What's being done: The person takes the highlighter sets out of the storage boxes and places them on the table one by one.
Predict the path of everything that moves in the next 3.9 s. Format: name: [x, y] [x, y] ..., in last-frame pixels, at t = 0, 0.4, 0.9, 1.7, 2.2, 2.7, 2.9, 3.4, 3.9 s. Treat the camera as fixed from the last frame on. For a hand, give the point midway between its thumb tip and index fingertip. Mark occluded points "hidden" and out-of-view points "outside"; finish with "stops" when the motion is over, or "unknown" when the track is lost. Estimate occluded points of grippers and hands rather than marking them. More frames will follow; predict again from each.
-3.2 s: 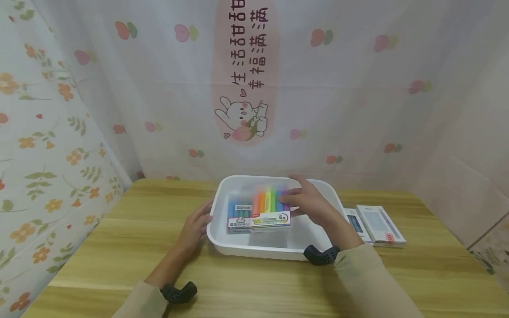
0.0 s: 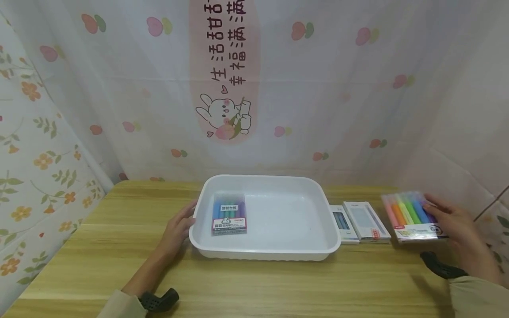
rainbow highlighter set: [411, 216] [403, 220] [398, 221] [391, 221] [385, 219] [381, 219] stops
white plastic storage tray: [265, 217] [265, 217] [265, 217] [263, 219] [258, 218] [252, 218] stops
right hand: [431, 200] [423, 203] [412, 208] [401, 208] [394, 208] [390, 210] [389, 210] stops

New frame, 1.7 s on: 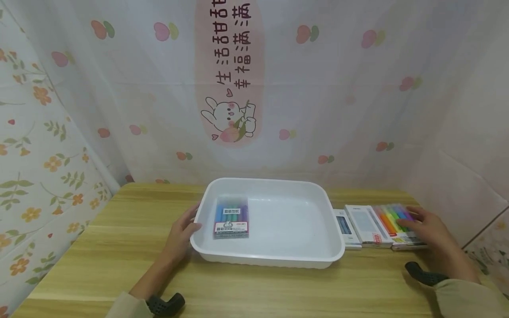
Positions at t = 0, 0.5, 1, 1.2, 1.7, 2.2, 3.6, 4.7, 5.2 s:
rainbow highlighter set: [398, 225] [393, 224] [388, 224] [387, 224] [387, 224] [388, 225] [388, 231] stops
white plastic storage tray: [267, 222] [262, 221] [257, 221] stops
right hand: [409, 213] [402, 212] [398, 214] [397, 215] [395, 215] [394, 217] [366, 200] [273, 205] [251, 201]

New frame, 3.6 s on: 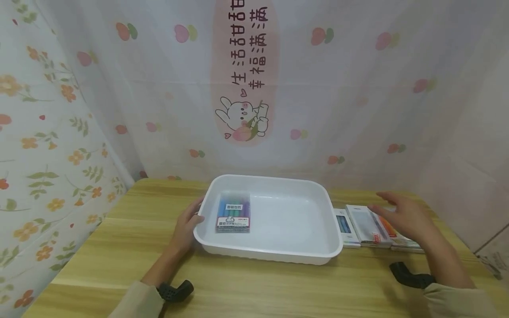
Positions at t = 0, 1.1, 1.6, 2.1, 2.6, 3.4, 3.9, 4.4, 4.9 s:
right hand: [377, 201] [284, 203] [263, 199] [252, 196] [249, 196] stops

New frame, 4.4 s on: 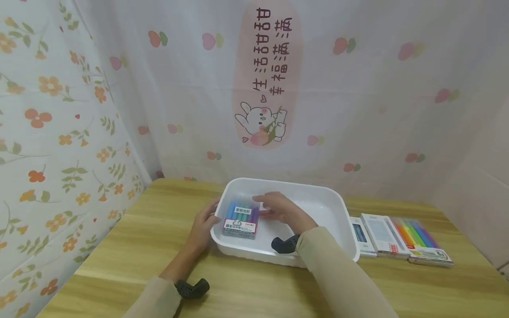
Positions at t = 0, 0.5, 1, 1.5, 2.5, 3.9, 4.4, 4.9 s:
blue, green and purple highlighter set: [242, 217] [242, 217] [242, 220] [240, 221] [240, 220] [253, 214] [282, 205] [338, 199]
right hand: [262, 199] [261, 199] [260, 199] [255, 203] [252, 209] [265, 200] [299, 192] [361, 190]

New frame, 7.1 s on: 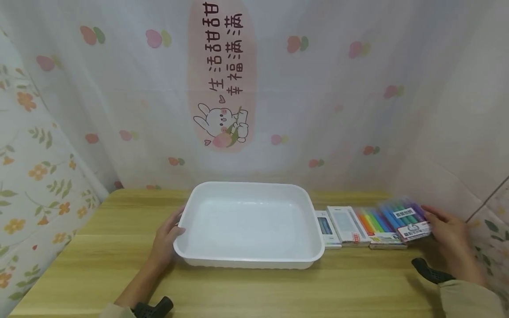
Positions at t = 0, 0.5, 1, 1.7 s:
right hand: [432, 211] [437, 216] [428, 217] [423, 221]

